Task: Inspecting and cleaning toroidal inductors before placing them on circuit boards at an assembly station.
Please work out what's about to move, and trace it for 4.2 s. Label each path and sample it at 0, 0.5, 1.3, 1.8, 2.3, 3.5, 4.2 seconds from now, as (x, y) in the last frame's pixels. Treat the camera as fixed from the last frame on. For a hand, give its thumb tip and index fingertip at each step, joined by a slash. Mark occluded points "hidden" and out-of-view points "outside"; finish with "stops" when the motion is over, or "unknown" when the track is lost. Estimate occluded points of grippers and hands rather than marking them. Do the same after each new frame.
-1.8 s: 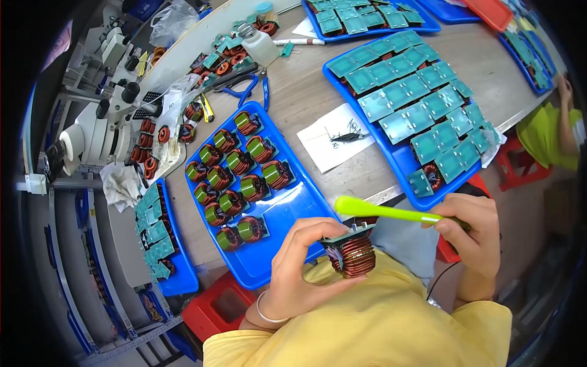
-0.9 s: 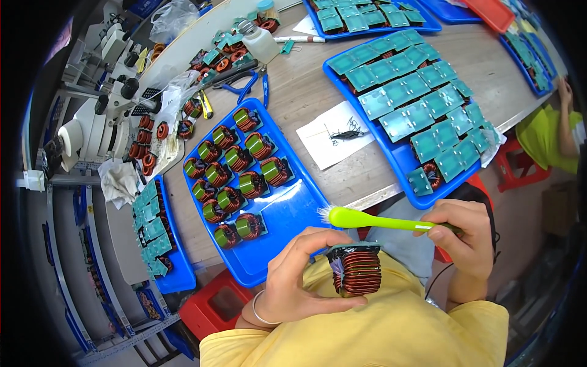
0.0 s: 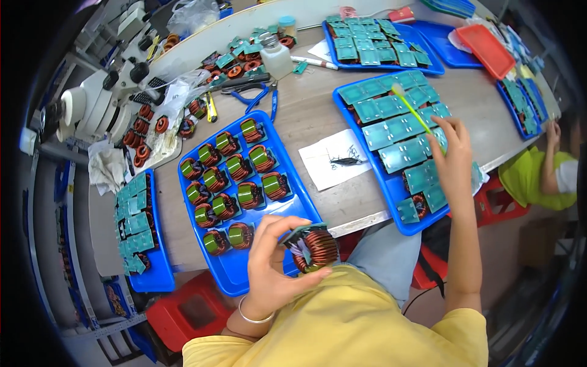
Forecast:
lime green cleaning brush: (418, 117) (409, 125) stops
black tweezers: (347, 161) (342, 165) (356, 192) (364, 188) (362, 270) (346, 271) (347, 270)
copper toroidal inductor on green board: (312, 248) (311, 267) (328, 267) (331, 263) (327, 271) (323, 274) hidden
left hand: (335, 274)/(302, 222) (330, 290)/(305, 244) (344, 298)/(331, 243) (346, 293)/(334, 239) (344, 295)/(328, 242) (346, 291)/(328, 245) unknown
right hand: (434, 135)/(437, 121) (366, 166)/(357, 159) (383, 193)/(375, 182) (377, 193)/(375, 180) (364, 280)/(372, 258) (347, 286)/(357, 269) (349, 284)/(358, 269)

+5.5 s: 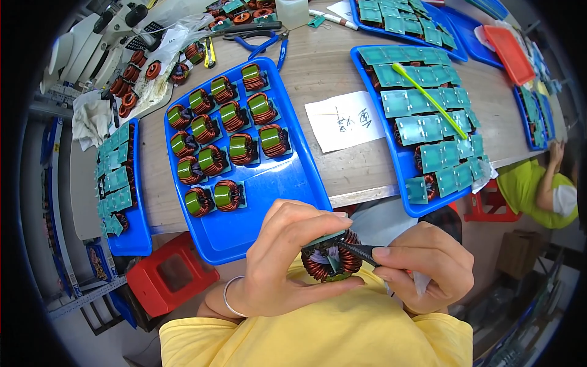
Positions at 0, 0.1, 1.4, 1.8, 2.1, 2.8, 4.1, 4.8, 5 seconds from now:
black tweezers: (370, 254) (372, 250) (399, 196) (402, 202) (366, 209) (302, 241) (414, 214) (390, 185) (458, 204)
copper toroidal inductor on green board: (332, 256) (333, 256) (337, 246) (333, 253) (294, 259) (238, 261) (381, 257) (257, 189) (252, 180)
left hand: (350, 278)/(341, 222) (349, 279)/(341, 223) (346, 280)/(326, 203) (337, 285)/(317, 214) (304, 290)/(279, 221) (250, 287)/(224, 233) (358, 284)/(370, 239) (259, 206)/(250, 177) (255, 198)/(244, 165)

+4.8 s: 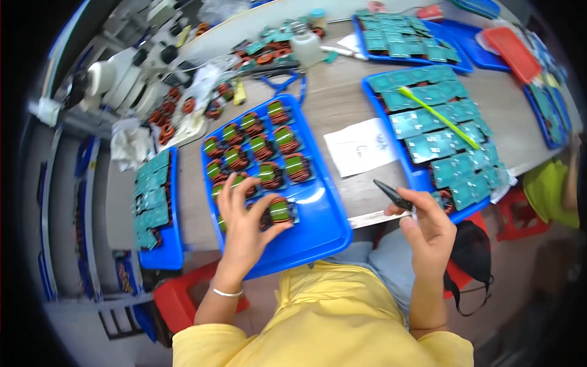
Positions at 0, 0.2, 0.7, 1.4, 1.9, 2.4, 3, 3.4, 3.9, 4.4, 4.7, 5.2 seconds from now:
black tweezers: (396, 197) (468, 210) (492, 232) (454, 236) (456, 249) (456, 247) (448, 237) (456, 262) (410, 277) (402, 275) (399, 274) (392, 286)
copper toroidal inductor on green board: (442, 201) (442, 201) (436, 202) (400, 271) (387, 277) (386, 285) (391, 284) (387, 281) (379, 276) (376, 276) (375, 275) (373, 271)
left hand: (283, 227)/(274, 200) (279, 220)/(268, 189) (429, 219)/(428, 187) (375, 254)/(401, 243) (375, 315)/(390, 249) (373, 324)/(391, 251) (372, 326)/(390, 251) (368, 326)/(383, 245) (375, 312)/(383, 247) (376, 307)/(382, 251) (378, 304)/(385, 249) (375, 302)/(377, 247)
right hand: (400, 218)/(401, 189) (469, 221)/(469, 200) (496, 240)/(496, 225) (387, 292)/(453, 230) (376, 303)/(455, 245) (369, 320)/(458, 243) (370, 317)/(450, 240) (425, 295)/(463, 258) (402, 297)/(423, 276) (396, 292)/(410, 271) (395, 290)/(409, 270) (393, 298)/(405, 280)

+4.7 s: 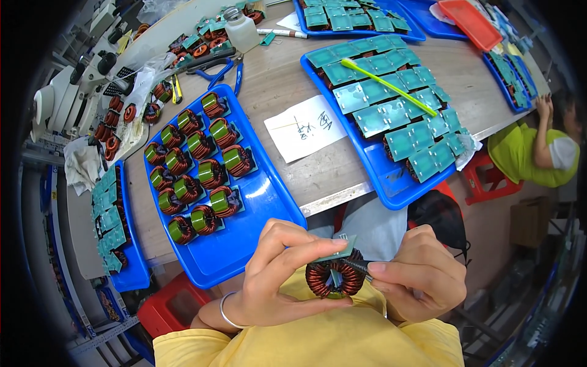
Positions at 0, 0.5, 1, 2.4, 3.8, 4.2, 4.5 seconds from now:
black tweezers: (363, 267) (358, 281) (410, 260) (431, 252) (440, 262) (426, 229) (369, 200)
copper toroidal inductor on green board: (335, 272) (332, 267) (325, 264) (348, 277) (347, 278) (347, 266) (317, 258)
left hand: (347, 299)/(341, 241) (344, 297)/(333, 240) (334, 305)/(326, 222) (332, 307)/(333, 239) (334, 307)/(325, 243) (332, 291)/(317, 227) (319, 271)/(319, 258)
right hand: (363, 284)/(373, 264) (362, 292)/(371, 275) (408, 280)/(415, 252) (338, 304)/(446, 241) (336, 307)/(435, 246) (331, 298)/(439, 210) (310, 285)/(375, 187)

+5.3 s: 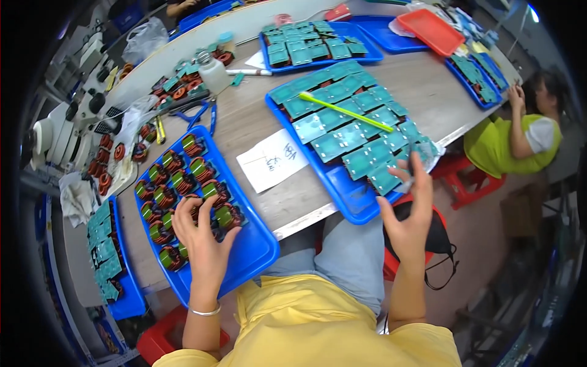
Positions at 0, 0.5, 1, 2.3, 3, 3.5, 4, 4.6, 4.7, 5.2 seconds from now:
black tweezers: (410, 170) (392, 152) (389, 165) (379, 215) (373, 223) (396, 240) (395, 238) (399, 250) (397, 250) (388, 243)
copper toroidal inductor on green board: (383, 180) (384, 179) (366, 194) (323, 273) (313, 277) (319, 285) (320, 289) (320, 292) stops
left hand: (233, 232)/(215, 200) (280, 245)/(275, 224) (335, 232)/(342, 204) (328, 300)/(314, 240) (322, 313)/(295, 249) (319, 326)/(300, 256) (315, 330)/(307, 256) (320, 321)/(308, 264) (318, 323)/(307, 263) (319, 332)/(305, 261)
right hand: (381, 199)/(415, 154) (380, 191)/(397, 155) (370, 203)/(391, 161) (338, 288)/(385, 199) (329, 301)/(380, 206) (323, 317)/(399, 226) (317, 324)/(397, 220) (319, 320)/(399, 237) (319, 321)/(398, 236) (316, 328)/(386, 226)

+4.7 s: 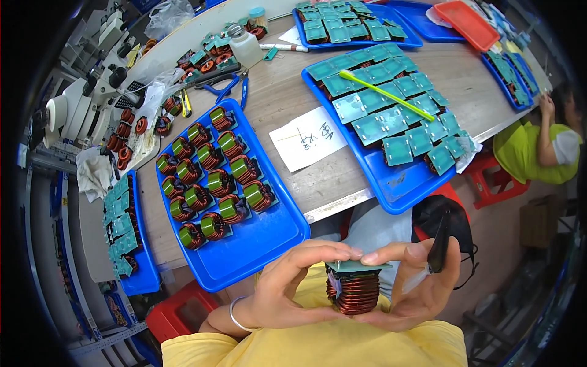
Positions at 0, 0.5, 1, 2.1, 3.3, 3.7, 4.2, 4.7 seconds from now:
black tweezers: (438, 248) (430, 240) (372, 286) (364, 278) (363, 273) (363, 272) (371, 286) (397, 232)
copper toroidal inductor on green board: (353, 287) (350, 288) (346, 275) (340, 274) (335, 275) (335, 275) (336, 272) (342, 278)
left hand: (344, 318)/(342, 255) (345, 327)/(340, 252) (349, 306)/(337, 246) (350, 304)/(337, 250) (349, 302)/(336, 249) (350, 302)/(337, 250) (346, 305)/(331, 242) (341, 310)/(335, 250)
right hand: (344, 315)/(447, 234) (341, 323)/(435, 223) (367, 297)/(378, 283) (370, 285)/(372, 274) (368, 280)/(372, 271) (367, 281)/(371, 269) (360, 296)/(367, 286) (356, 302)/(397, 226)

